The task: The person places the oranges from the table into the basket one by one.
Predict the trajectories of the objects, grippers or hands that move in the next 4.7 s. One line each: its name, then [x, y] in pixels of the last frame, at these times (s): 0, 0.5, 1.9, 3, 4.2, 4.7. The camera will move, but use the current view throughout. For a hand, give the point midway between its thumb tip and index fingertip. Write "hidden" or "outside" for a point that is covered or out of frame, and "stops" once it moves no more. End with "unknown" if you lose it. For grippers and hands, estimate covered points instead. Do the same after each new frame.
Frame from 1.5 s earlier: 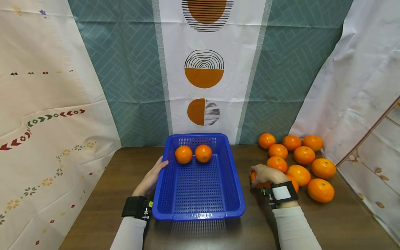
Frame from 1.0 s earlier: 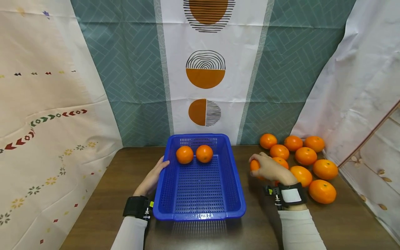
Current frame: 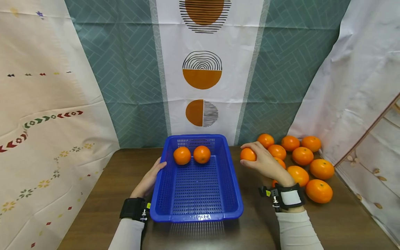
orange: [249, 156] [246, 153] [215, 146] [189, 159] [182, 171] [181, 171]
right hand: [240, 155] [237, 151] [205, 143] [178, 158] [173, 176] [173, 176]

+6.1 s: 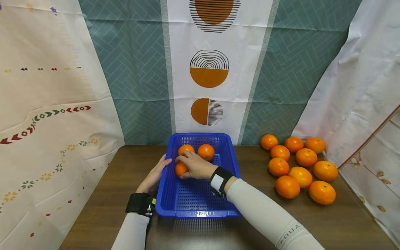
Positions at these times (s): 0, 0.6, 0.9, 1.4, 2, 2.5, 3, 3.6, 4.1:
right hand: [176, 170] [175, 164] [176, 157] [178, 145] [193, 135] [203, 133] [223, 126] [243, 129] [254, 132]

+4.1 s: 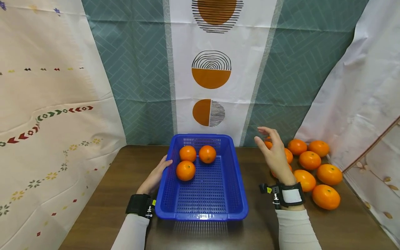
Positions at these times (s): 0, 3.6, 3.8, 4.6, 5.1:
orange: [282, 170] hidden hidden [268, 155] [261, 151]

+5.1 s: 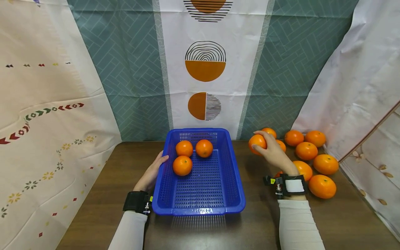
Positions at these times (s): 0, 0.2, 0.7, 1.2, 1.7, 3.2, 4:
orange: [258, 144] [257, 144] [257, 141] [256, 138] [249, 136] [201, 145] [200, 157]
right hand: [253, 139] [251, 140] [251, 136] [249, 133] [241, 131] [192, 144] [191, 156]

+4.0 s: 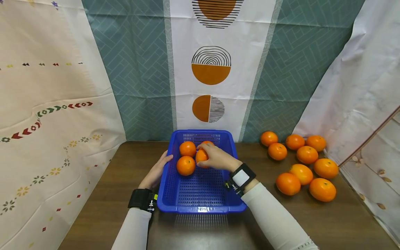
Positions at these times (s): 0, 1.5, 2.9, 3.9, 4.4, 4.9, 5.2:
orange: [204, 158] [205, 166] stops
right hand: [195, 157] [196, 169] [195, 165] [200, 144] [211, 138] [232, 134] [241, 137]

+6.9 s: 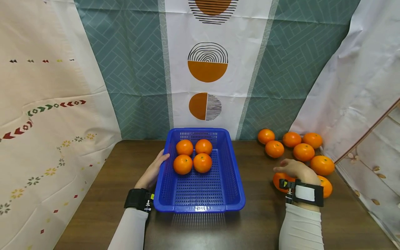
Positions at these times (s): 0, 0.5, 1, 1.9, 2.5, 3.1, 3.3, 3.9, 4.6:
orange: [284, 181] [279, 180] [273, 178] [273, 177] [264, 154] [253, 144] [250, 143] [246, 143] [234, 137]
right hand: [275, 168] [272, 174] [263, 174] [263, 175] [256, 150] [245, 138] [243, 138] [239, 138] [224, 135]

